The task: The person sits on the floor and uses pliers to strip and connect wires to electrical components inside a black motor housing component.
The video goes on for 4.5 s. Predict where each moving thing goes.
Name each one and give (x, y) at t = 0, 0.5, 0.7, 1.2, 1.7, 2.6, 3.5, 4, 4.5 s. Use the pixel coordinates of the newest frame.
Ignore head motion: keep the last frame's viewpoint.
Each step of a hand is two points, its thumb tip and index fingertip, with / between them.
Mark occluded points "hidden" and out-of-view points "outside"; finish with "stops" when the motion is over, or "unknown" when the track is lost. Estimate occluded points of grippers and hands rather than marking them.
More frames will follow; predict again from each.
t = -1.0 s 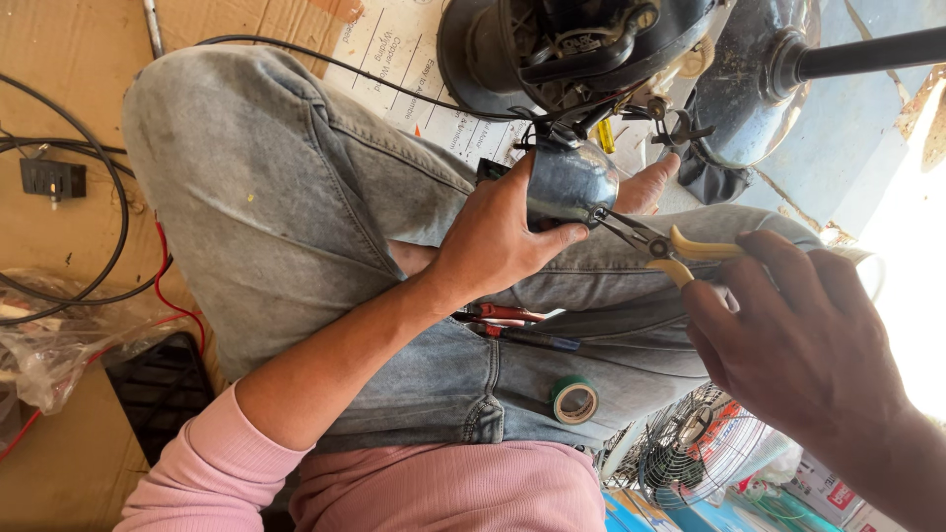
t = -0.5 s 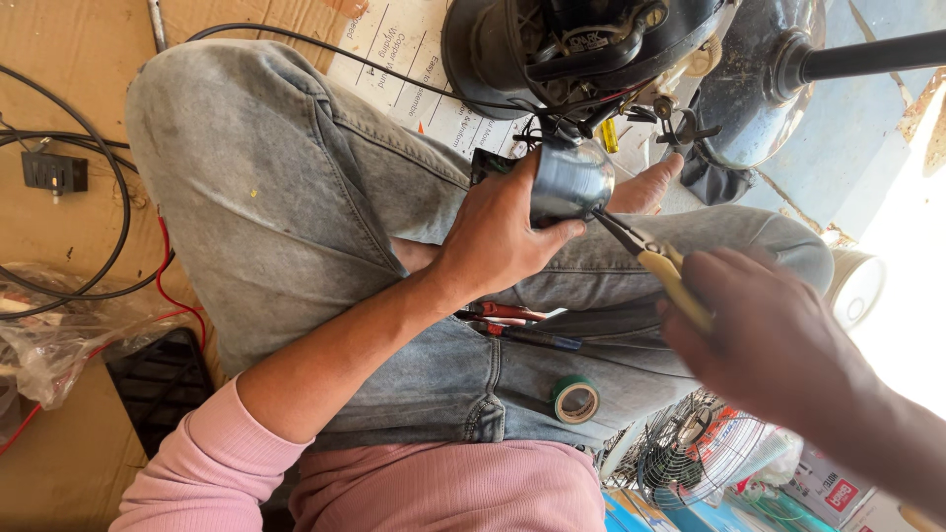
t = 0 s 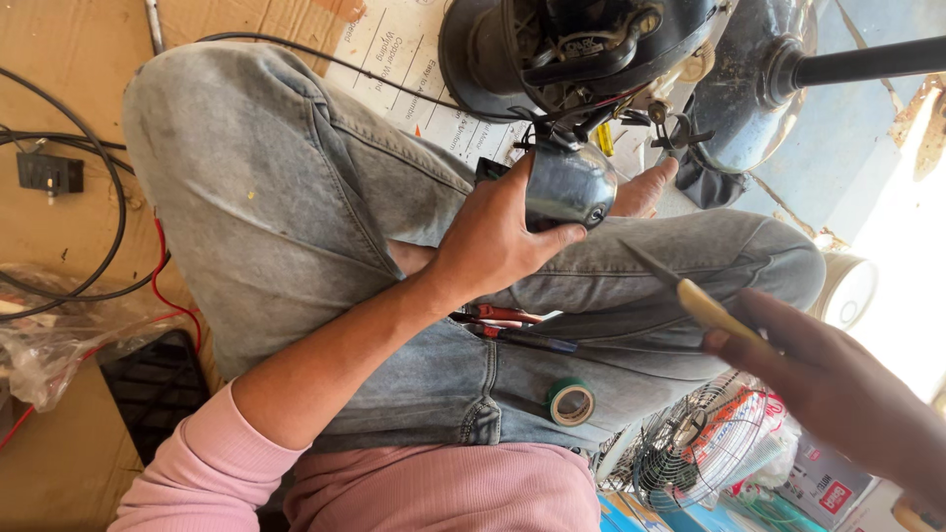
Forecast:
yellow-handled needle-nose pliers: (698, 300) (678, 259) (676, 254) (661, 262) (695, 291) (685, 258) (684, 230) (680, 252) (679, 256)
left hand: (582, 233)/(562, 167) (584, 239)/(562, 167) (583, 237)/(560, 166) (579, 233)/(558, 160) (584, 236)/(563, 162) (589, 239)/(565, 166) (590, 220)/(574, 147) (590, 233)/(572, 164) (587, 237)/(564, 169)
right hand: (709, 347)/(721, 341) (710, 323)/(712, 305) (715, 326)/(705, 291) (669, 312)/(692, 297) (712, 331)/(722, 323) (701, 327)/(719, 308) (692, 269)/(691, 244) (688, 311)/(696, 279) (688, 317)/(694, 281)

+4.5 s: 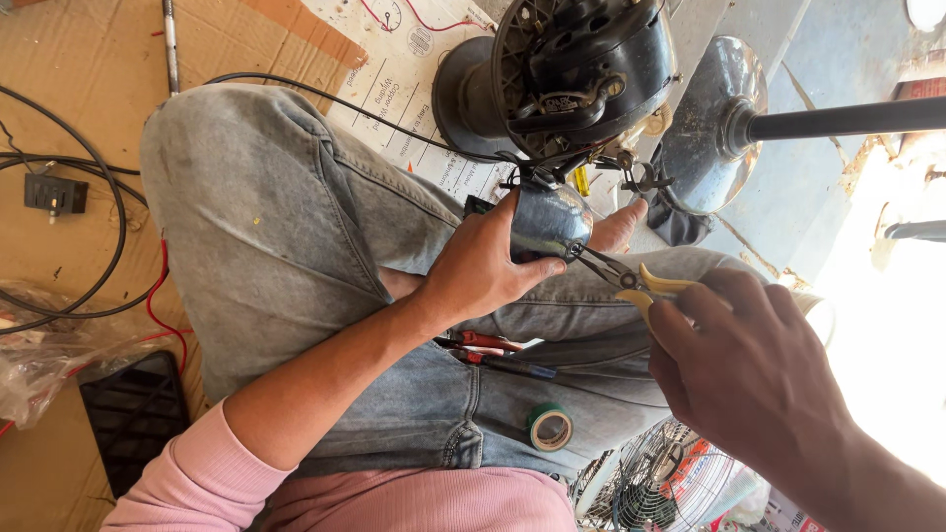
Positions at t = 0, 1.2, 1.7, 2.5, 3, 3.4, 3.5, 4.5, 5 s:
yellow-handled needle-nose pliers: (646, 288) (632, 295) (649, 319) (648, 295) (639, 296) (635, 292) (632, 295) (660, 303) (647, 297)
right hand: (655, 346)/(660, 312) (641, 305)/(638, 303) (666, 312)/(646, 340) (686, 351)/(668, 322) (674, 345)/(667, 321) (626, 327)/(648, 318) (618, 330)/(654, 326) (666, 358)/(681, 334) (661, 359)/(663, 326)

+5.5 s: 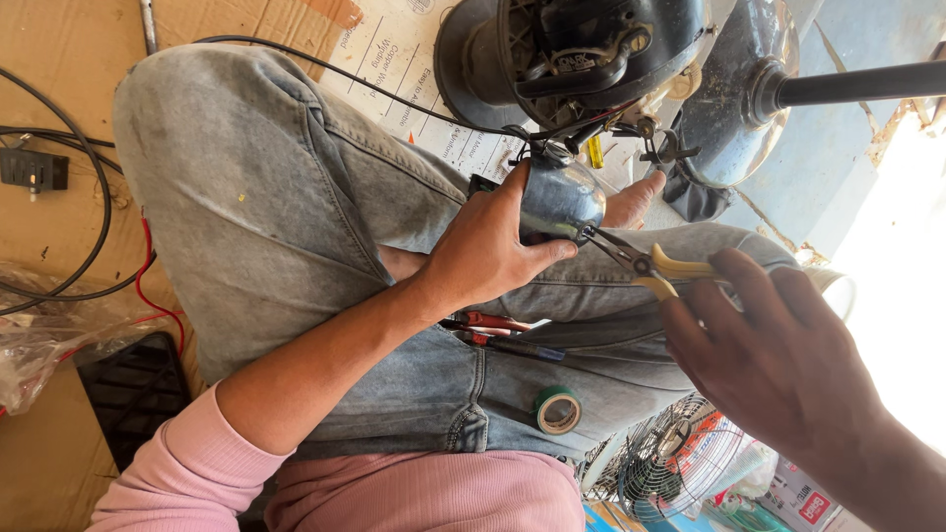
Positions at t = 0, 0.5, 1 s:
right hand: (691, 334)/(673, 298) (646, 315)/(673, 313) (649, 307)/(683, 325)

